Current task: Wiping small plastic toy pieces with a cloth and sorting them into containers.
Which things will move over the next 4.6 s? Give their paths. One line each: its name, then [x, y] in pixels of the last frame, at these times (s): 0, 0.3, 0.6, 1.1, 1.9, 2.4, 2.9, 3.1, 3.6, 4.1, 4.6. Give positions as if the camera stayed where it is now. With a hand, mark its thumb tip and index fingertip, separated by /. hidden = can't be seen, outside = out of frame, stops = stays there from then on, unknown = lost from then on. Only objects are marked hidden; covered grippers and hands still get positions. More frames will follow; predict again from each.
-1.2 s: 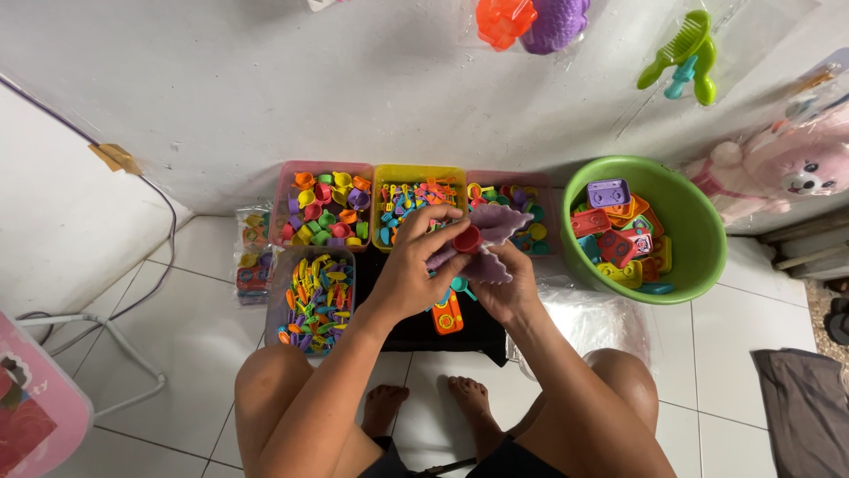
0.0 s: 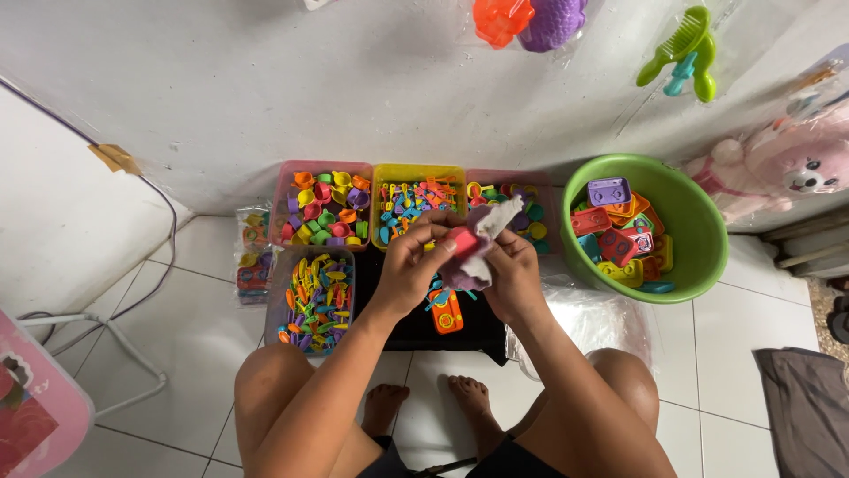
small red toy cup: [462, 242] [475, 249] [470, 249] [452, 229] [465, 239] [468, 239] [455, 230] [453, 239] [463, 231] [450, 247] [436, 235]
purple and white cloth: [483, 243] [487, 237] [486, 234] [481, 233] [489, 234] [488, 247] [473, 238] [462, 247] [470, 262] [448, 273] [470, 255]
left hand: [458, 245]/[464, 250] [471, 254]/[470, 260] [467, 257]/[467, 253] [443, 233]/[452, 224] [469, 253]/[468, 250] [466, 245]/[473, 241] [461, 240]/[461, 213] [448, 239]/[456, 234] [453, 260]/[470, 246] [448, 244]/[449, 264] [449, 246]/[440, 222]
right hand: [479, 237]/[473, 233] [491, 227]/[477, 230] [490, 228]/[480, 231] [503, 222]/[489, 211] [483, 239]/[481, 237] [484, 236]/[481, 242] [461, 251]/[456, 239] [444, 263]/[462, 263] [475, 264]/[461, 249] [461, 279]/[462, 279] [499, 250]/[492, 251]

